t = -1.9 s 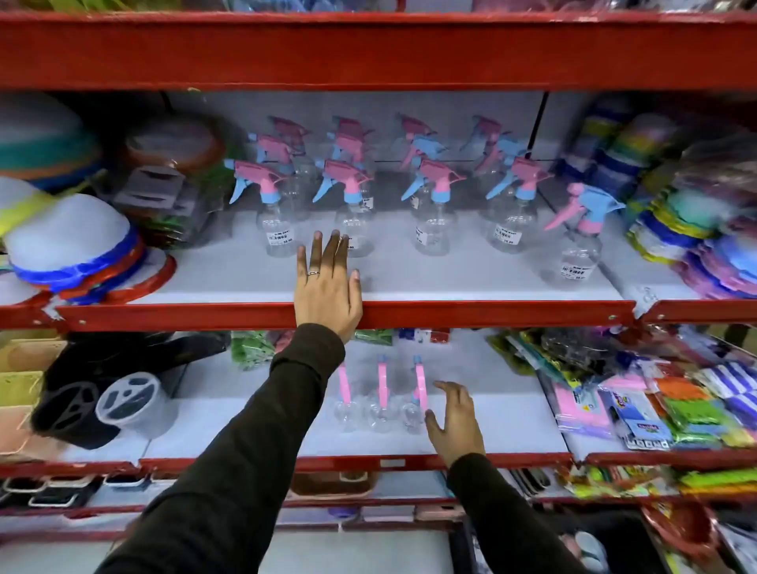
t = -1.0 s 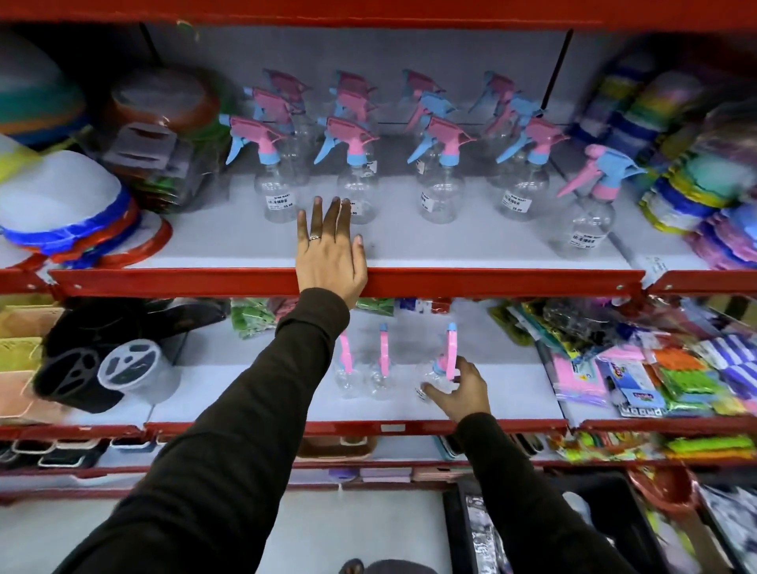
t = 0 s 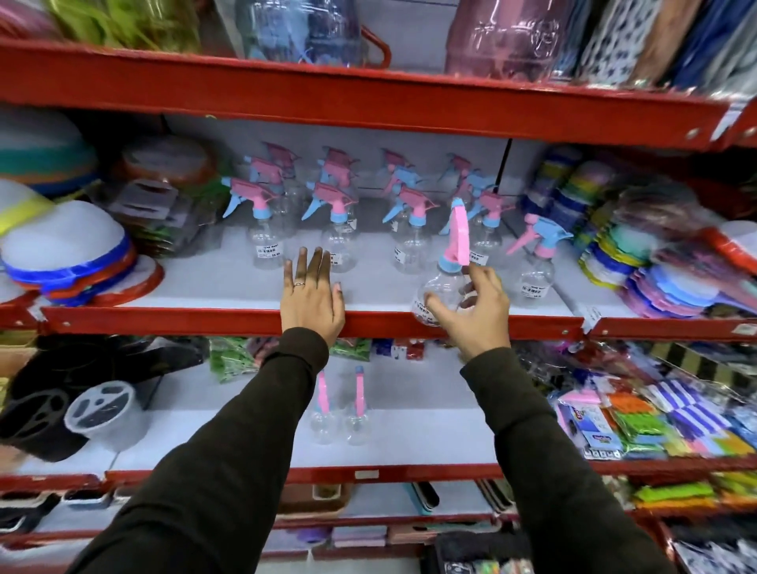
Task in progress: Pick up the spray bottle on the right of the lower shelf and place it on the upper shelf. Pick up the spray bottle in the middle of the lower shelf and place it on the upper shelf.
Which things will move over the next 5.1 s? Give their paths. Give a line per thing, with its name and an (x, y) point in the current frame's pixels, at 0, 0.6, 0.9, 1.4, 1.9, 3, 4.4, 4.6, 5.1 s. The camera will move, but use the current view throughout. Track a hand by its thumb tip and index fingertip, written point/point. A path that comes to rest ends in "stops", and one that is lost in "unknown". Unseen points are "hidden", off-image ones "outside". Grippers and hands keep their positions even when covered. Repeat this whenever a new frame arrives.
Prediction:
clear spray bottle with pink head: (448, 275) (423, 262) (422, 261) (424, 258) (423, 256) stops
clear spray bottle with pink head: (358, 413) (358, 413) (358, 413) (358, 413) (358, 413) (358, 413) (348, 333) (340, 287) (334, 255)
left hand: (335, 285)/(323, 256) (336, 285)/(323, 255) (334, 286)/(323, 255) (335, 286)/(323, 254) (334, 286)/(321, 255) (257, 287)/(248, 255) stops
right hand: (429, 295)/(447, 268) (411, 278)/(433, 257) (399, 276)/(437, 260) (402, 276)/(443, 250) (409, 278)/(433, 252) (341, 430)/(371, 399) (318, 367)/(351, 333) (314, 318)/(346, 285) (315, 279)/(346, 256)

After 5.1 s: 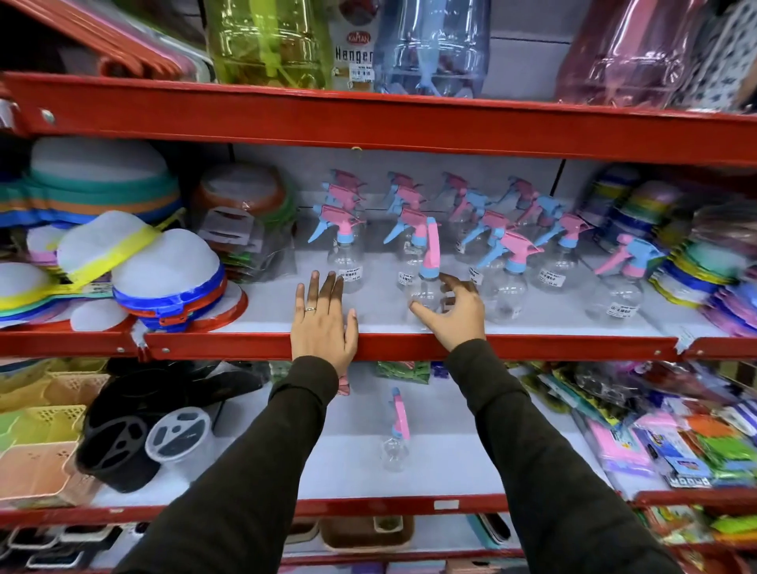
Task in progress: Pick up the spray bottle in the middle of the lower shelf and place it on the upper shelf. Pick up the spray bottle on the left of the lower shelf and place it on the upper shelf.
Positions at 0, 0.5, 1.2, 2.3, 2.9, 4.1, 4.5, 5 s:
clear spray bottle with pink head: (397, 436) (397, 436) (397, 436) (397, 436) (397, 436) (381, 397) (373, 299) (344, 275)
left hand: (350, 312)/(335, 281) (351, 311)/(335, 280) (351, 311)/(335, 282) (347, 311)/(334, 279) (310, 307)/(299, 278) stops
right hand: (412, 303)/(436, 279) (403, 295)/(437, 282) (408, 299)/(436, 274) (412, 312)/(439, 284) (390, 427)/(409, 398) (354, 429)/(386, 389) (349, 334)/(381, 296) (327, 305)/(352, 277)

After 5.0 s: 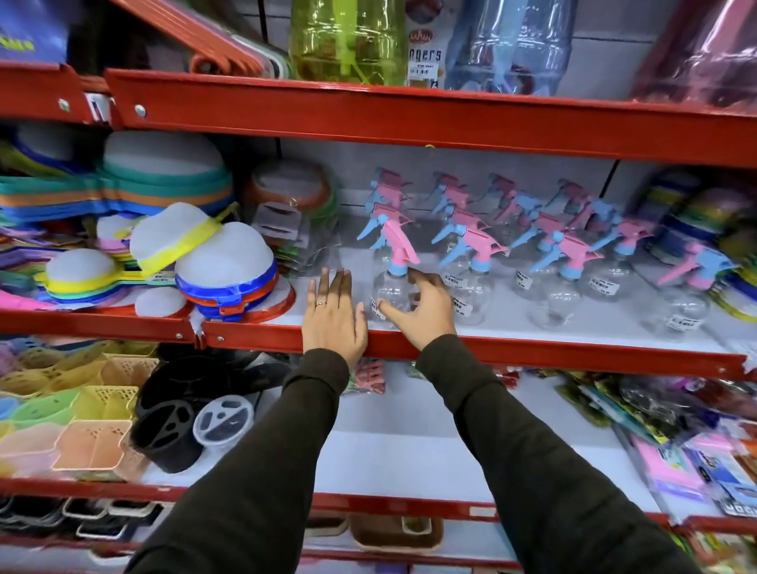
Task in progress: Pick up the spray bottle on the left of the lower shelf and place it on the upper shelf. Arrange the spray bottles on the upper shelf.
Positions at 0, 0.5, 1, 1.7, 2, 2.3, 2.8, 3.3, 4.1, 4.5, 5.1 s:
left hand: (358, 305)/(345, 277) (360, 305)/(346, 277) (370, 294)/(361, 277) (384, 290)/(372, 284) (394, 303)/(385, 277) (466, 309)/(454, 290) (477, 300)/(467, 295) (472, 295)/(456, 286) (560, 288)/(546, 288) (564, 294)/(551, 290) (573, 302)/(561, 288)
right hand: (379, 303)/(402, 276) (375, 302)/(406, 277) (398, 292)/(417, 271) (395, 302)/(419, 273) (430, 313)/(439, 281) (479, 311)/(497, 285) (490, 309)/(498, 282) (499, 307)/(501, 283) (597, 312)/(593, 288) (593, 317)/(583, 291) (621, 319)/(613, 293)

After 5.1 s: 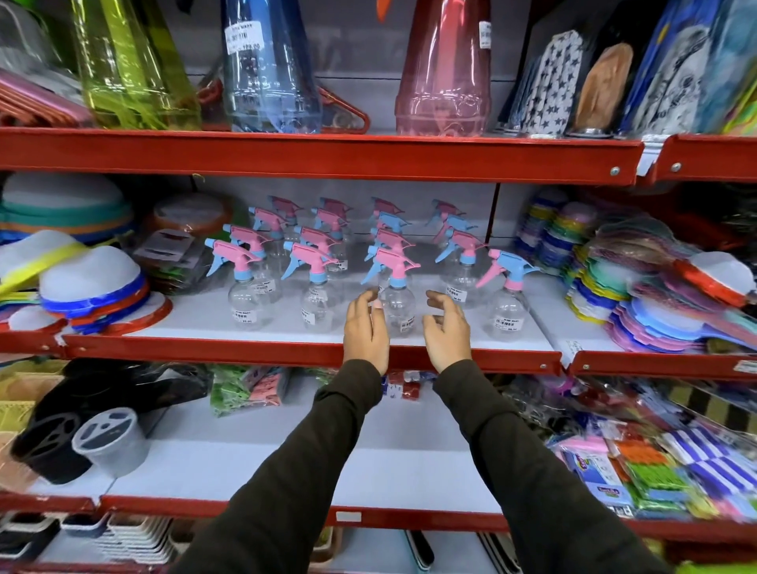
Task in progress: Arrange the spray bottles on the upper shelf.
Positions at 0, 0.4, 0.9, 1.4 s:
clear spray bottle with blue head and pink trigger: (511, 295) (511, 295) (517, 296) (485, 296)
left hand: (374, 304)/(378, 293) (446, 307)/(453, 303) (507, 301)/(497, 298) (473, 303)/(471, 304)
right hand: (429, 318)/(426, 296) (504, 325)/(504, 305) (528, 321)/(533, 306) (504, 320)/(503, 300)

